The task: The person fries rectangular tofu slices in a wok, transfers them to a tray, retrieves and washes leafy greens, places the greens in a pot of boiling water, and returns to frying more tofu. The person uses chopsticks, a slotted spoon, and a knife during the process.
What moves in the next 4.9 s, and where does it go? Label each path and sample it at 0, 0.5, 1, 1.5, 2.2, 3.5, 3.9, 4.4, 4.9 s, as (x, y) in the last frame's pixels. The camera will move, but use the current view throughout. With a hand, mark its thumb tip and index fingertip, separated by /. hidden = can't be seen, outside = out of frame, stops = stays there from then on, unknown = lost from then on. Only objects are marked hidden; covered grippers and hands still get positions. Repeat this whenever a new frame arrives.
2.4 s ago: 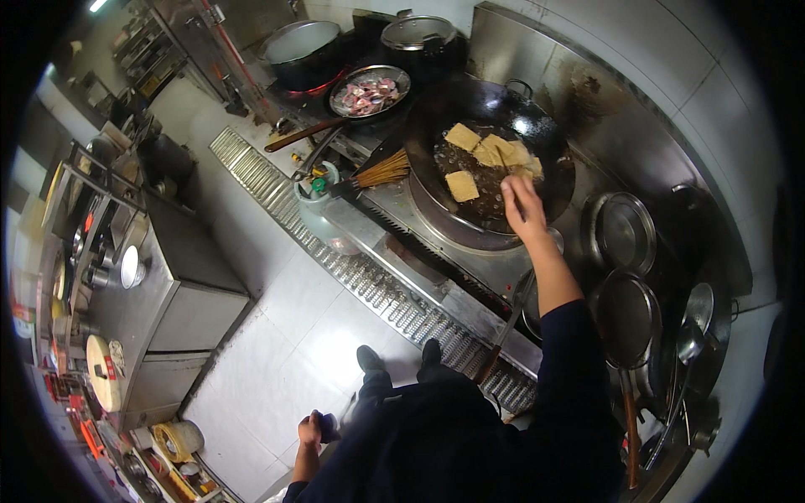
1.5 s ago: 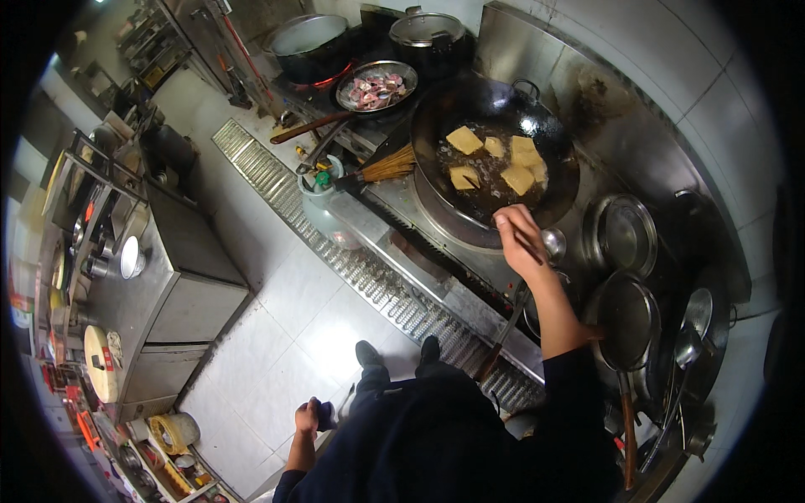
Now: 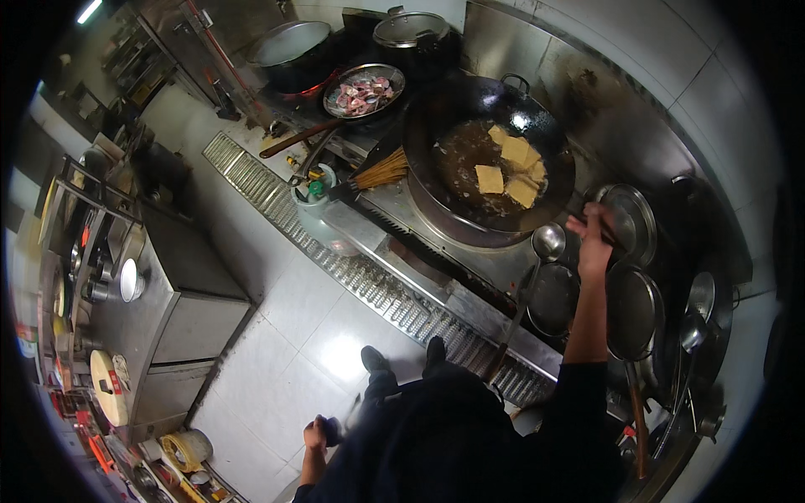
long dark chopsticks: (581, 219) (559, 211) (548, 173) (506, 211) (562, 208) (649, 208) (668, 346) (661, 348) (652, 290)
purple cloth: (332, 431) (332, 429) (335, 436) (331, 430) (333, 436) (315, 402) (331, 361) (321, 371) (331, 380)
bunch of fried tofu slices: (521, 161) (521, 161) (521, 150) (511, 150) (511, 150) (613, 175) (642, 322) (639, 306) (640, 307)
small fried tofu piece: hidden hidden hidden (539, 178) (536, 189) (524, 204) stops
left hand: (319, 415)/(327, 424) (321, 411)/(329, 420) (322, 419)/(333, 431) (318, 414)/(326, 422) (321, 421)/(329, 428) (307, 383)/(309, 391) (333, 340)/(332, 350) (325, 351)/(323, 361) (328, 359)/(330, 368)
right hand: (592, 209)/(588, 205) (577, 207)/(571, 209) (551, 166)/(549, 167) (507, 204)/(507, 204) (557, 193)/(555, 191) (689, 247)/(680, 244) (683, 342)/(674, 347) (683, 359)/(675, 358) (670, 301)/(663, 295)

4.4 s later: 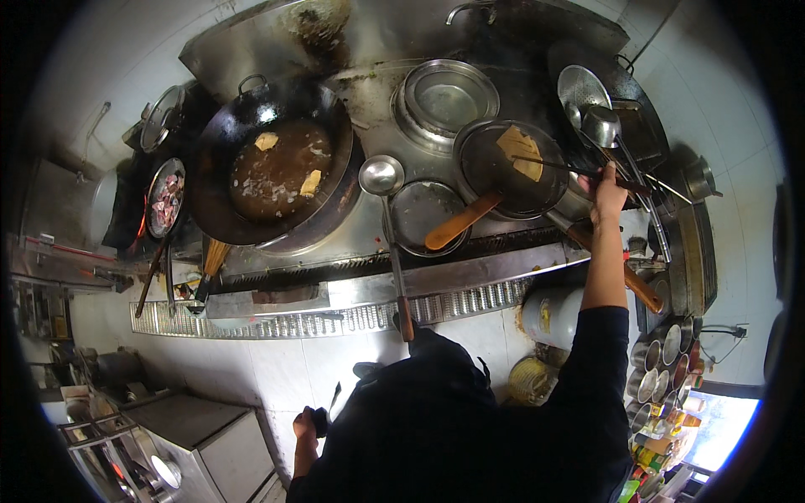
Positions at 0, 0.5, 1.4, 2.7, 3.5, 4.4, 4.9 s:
long dark chopsticks: (575, 170) (474, 141) (278, 120) (301, 118) (570, 176) (501, 163) (513, 200)
purple cloth: (320, 421) (331, 423) (383, 457) (386, 463) (322, 407) (353, 434) (325, 401)
small fried tofu piece: (265, 141) (265, 141) (277, 127) (276, 122) hidden hidden hidden
small fried tofu piece: (311, 184) (311, 184) (262, 129) (268, 128) hidden hidden hidden
left hand: (308, 405)/(315, 413) (314, 409)/(324, 414) (360, 455)/(375, 456) (375, 456)/(386, 460) (307, 391)/(316, 400) (335, 424)/(346, 429) (318, 389)/(321, 384)
right hand: (609, 160)/(599, 167) (515, 132)/(504, 133) (279, 115)/(282, 114) (323, 98)/(320, 106) (597, 167)/(589, 171) (512, 196)/(507, 189) (529, 221)/(533, 202)

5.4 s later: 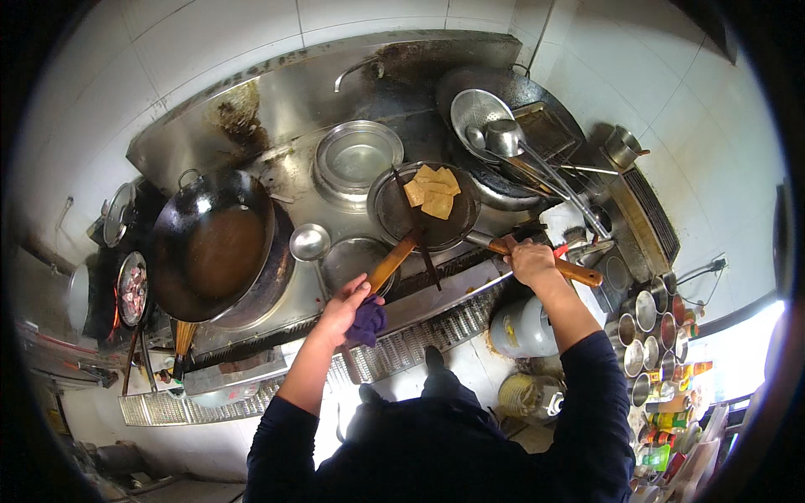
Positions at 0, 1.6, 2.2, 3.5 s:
long dark chopsticks: (416, 230) (277, 347) outside hidden
purple cloth: (366, 322) (389, 479) (543, 471) outside
mesh strainer with wooden handle: (424, 206) hidden hidden (448, 218)
left hand: (365, 285)/(367, 278) (369, 488)/(377, 474) (554, 481)/(551, 477) outside
right hand: (509, 260)/(513, 241) (352, 341)/(337, 335) outside (343, 416)/(347, 414)

